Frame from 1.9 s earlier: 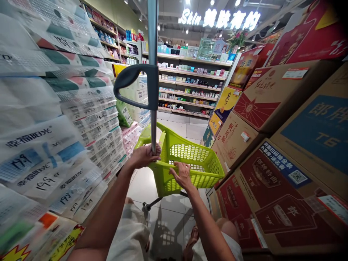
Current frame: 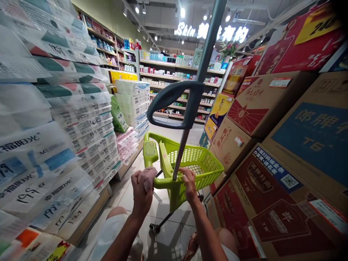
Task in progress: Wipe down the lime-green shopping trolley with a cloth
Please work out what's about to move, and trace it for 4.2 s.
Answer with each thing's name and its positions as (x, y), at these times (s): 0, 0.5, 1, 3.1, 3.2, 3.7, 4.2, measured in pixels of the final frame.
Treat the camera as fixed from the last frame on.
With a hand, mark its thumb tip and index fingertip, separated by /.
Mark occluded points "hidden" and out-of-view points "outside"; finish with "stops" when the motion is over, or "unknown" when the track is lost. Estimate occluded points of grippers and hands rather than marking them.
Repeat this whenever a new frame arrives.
lime-green shopping trolley: (184, 164) (184, 162) (182, 162) (169, 165) (168, 164) (171, 163) (173, 164)
pink cloth: (148, 178) (161, 181) hidden hidden (140, 158) (165, 162) (166, 179)
left hand: (149, 180)/(148, 174) (160, 181)/(164, 175) unknown
right hand: (183, 177)/(177, 172) (184, 177)/(175, 181) (184, 179)/(176, 179) (179, 186)/(178, 195) (180, 186)/(178, 194) (185, 188)/(181, 195) (195, 191)/(191, 197)

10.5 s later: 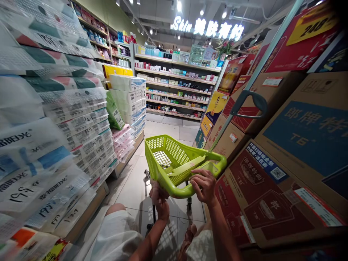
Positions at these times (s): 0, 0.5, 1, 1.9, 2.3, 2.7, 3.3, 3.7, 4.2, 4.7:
lime-green shopping trolley: (174, 162) (173, 161) (171, 164) (169, 171) (167, 171) (168, 171) (167, 170) (166, 170) (165, 169) (167, 166)
pink cloth: hidden (159, 170) (166, 171) (150, 182) (157, 178) (148, 177) (121, 172) (122, 172) (138, 171) (151, 178)
right hand: (193, 181)/(190, 186) (191, 184)/(189, 188) (190, 188)/(187, 182) (194, 179)/(194, 185) (195, 179)/(194, 185) (193, 180)/(193, 185) (195, 184)/(194, 179) (206, 185)/(203, 185) (193, 187)/(194, 184) (194, 186)/(193, 183)

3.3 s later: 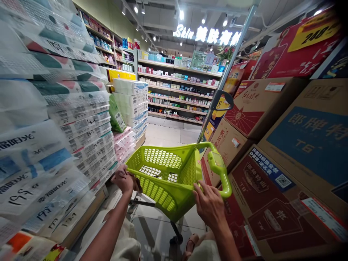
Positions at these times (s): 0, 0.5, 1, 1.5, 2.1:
pink cloth: (122, 175) (122, 175) (138, 174) (151, 182) (171, 194)
left hand: (127, 175)/(126, 172) (127, 172)/(128, 173) (140, 173)/(139, 176) unknown
right hand: (197, 190)/(195, 185) (208, 192)/(205, 191) (195, 193)/(195, 190) stops

